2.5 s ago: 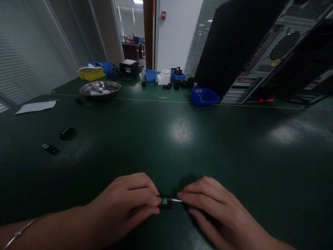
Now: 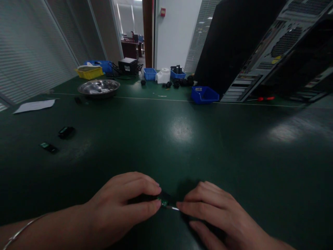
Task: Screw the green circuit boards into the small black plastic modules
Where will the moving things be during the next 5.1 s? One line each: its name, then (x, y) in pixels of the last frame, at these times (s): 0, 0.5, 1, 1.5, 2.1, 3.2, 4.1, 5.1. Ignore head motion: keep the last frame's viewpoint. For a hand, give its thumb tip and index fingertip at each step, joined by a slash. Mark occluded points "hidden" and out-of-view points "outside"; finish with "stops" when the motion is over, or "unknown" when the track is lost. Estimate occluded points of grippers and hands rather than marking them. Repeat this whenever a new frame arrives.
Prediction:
green-handled screwdriver: (191, 216) (193, 220) (192, 218) (194, 219) (198, 223) (201, 202) (193, 214) (193, 213)
small green circuit board: (163, 203) (164, 208) (164, 204) (165, 204) (168, 209) (164, 209) (161, 208) (160, 206)
small black plastic module: (164, 200) (165, 204) (165, 203) (168, 205) (170, 208) (164, 204) (164, 211) (164, 209)
left hand: (152, 205)/(161, 209) (154, 213)/(163, 216) (155, 205)/(162, 213) (153, 205)/(161, 215) (153, 212)/(164, 217) (156, 229)/(166, 234) (159, 211)/(165, 212) (159, 213)/(169, 203)
right hand: (196, 217)/(177, 207) (197, 224)/(177, 215) (197, 220)/(176, 212) (197, 224)/(179, 210) (196, 234)/(178, 215) (200, 207)/(185, 194) (196, 214)/(174, 208) (196, 216)/(173, 210)

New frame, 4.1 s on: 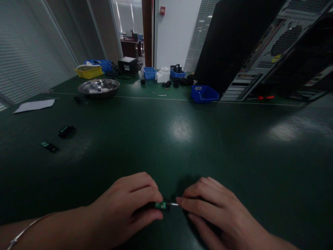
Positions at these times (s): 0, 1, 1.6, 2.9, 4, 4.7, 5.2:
green-handled screwdriver: (193, 211) (192, 210) (192, 208) (198, 205) (198, 187) (193, 187) (188, 187)
small green circuit board: (161, 206) (160, 204) (159, 201) (161, 204) (154, 175) (167, 193) (180, 212)
small black plastic module: (163, 208) (164, 206) (163, 204) (162, 207) (165, 216) (153, 232) (158, 227)
left hand: (159, 208)/(165, 209) (159, 210)/(169, 200) (159, 208)/(170, 205) (158, 216)/(174, 194) (146, 207)/(175, 222) (132, 191)/(140, 202) (146, 219)/(167, 228)
right hand: (196, 211)/(173, 205) (195, 213)/(173, 207) (191, 210)/(171, 203) (197, 210)/(177, 198) (201, 187)/(186, 177) (152, 178)/(149, 178) (179, 200)/(176, 205)

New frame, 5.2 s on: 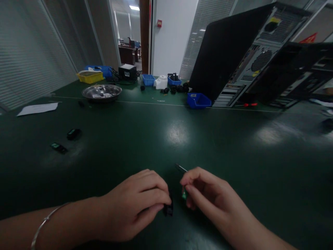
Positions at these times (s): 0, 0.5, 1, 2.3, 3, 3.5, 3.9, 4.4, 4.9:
small green circuit board: (184, 194) (173, 207) (168, 217) (169, 218) (183, 194) (174, 206) (173, 207) (172, 207) (173, 204)
left hand: (157, 203)/(175, 207) (165, 211)/(176, 209) (174, 232)/(177, 214) (175, 245)/(167, 217) (171, 217)/(172, 193) (168, 219)/(173, 200) (165, 217)/(175, 197) (171, 217)/(174, 198) (181, 227)/(177, 220)
right hand: (183, 185)/(181, 190) (175, 203)/(176, 202) (168, 217)/(175, 211) (172, 232)/(167, 222) (190, 205)/(184, 197) (186, 221)/(174, 210) (183, 219)/(173, 211) (184, 221)/(175, 214) (184, 220)/(175, 211)

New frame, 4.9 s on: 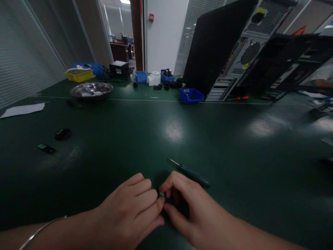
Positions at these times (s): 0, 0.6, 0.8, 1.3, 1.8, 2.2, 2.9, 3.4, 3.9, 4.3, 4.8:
green-handled screwdriver: (189, 172) (189, 172) (189, 172) (186, 171) (187, 172) (188, 169) (189, 171) (188, 172) (187, 180) (186, 183) (181, 190)
small green circuit board: (162, 195) (162, 195) (162, 195) (162, 195) (166, 196) (166, 192) (165, 193) (164, 194) (157, 189) (157, 189) (156, 186)
small black plastic module: (161, 197) (160, 195) (159, 192) (161, 195) (166, 195) (166, 191) (166, 192) (166, 193) (159, 189) (158, 189) (158, 187)
left hand: (167, 216)/(165, 210) (169, 218)/(161, 218) (166, 221)/(160, 225) (164, 214)/(164, 213) (151, 193)/(166, 201) (159, 200)/(164, 200) unknown
right hand: (172, 210)/(162, 202) (169, 201)/(165, 212) (167, 203)/(165, 212) (188, 179)/(172, 180) (186, 173)/(176, 167) (185, 168)/(177, 160) (188, 169)/(182, 163) (185, 172)/(180, 167) (184, 180)/(177, 174) (183, 180)/(172, 173) (180, 186)/(170, 188)

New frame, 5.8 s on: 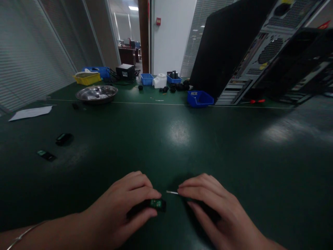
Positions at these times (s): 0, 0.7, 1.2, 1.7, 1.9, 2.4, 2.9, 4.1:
green-handled screwdriver: (194, 201) (191, 207) (191, 207) (189, 207) (190, 206) (190, 206) (191, 213) (193, 214)
left hand: (148, 208)/(163, 204) (148, 207)/(162, 205) (148, 210)/(162, 207) (147, 211)/(159, 207) (145, 210)/(151, 209) (148, 209)/(150, 213) (151, 210)/(161, 204) (152, 212)/(162, 209)
right hand: (192, 202)/(175, 195) (191, 207)/(171, 203) (189, 208)/(169, 201) (189, 208)/(171, 201) (189, 207)/(171, 201) (188, 208)/(171, 200) (188, 219)/(172, 208) (188, 218)/(172, 212)

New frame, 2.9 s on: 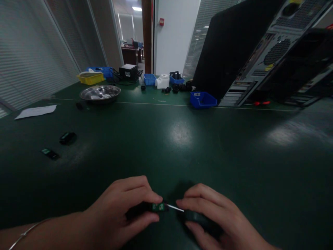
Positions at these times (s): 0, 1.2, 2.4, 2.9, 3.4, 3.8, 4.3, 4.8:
green-handled screwdriver: (194, 217) (196, 218) (195, 219) (195, 219) (195, 221) (197, 212) (198, 207) (194, 217)
small black plastic module: (161, 208) (163, 210) (163, 212) (164, 213) (166, 216) (159, 202) (153, 215) (162, 209)
left hand: (153, 212)/(164, 207) (154, 214)/(165, 211) (155, 217)/(161, 210) (157, 221)/(161, 211) (158, 221)/(163, 212) (150, 208)/(160, 202) (140, 213)/(177, 209) (150, 208)/(161, 209)
right hand: (191, 222)/(175, 211) (191, 222)/(175, 215) (191, 219)/(174, 215) (192, 221)/(177, 217) (193, 225)/(178, 219) (195, 217)/(181, 206) (196, 211)/(184, 200) (193, 220)/(174, 212)

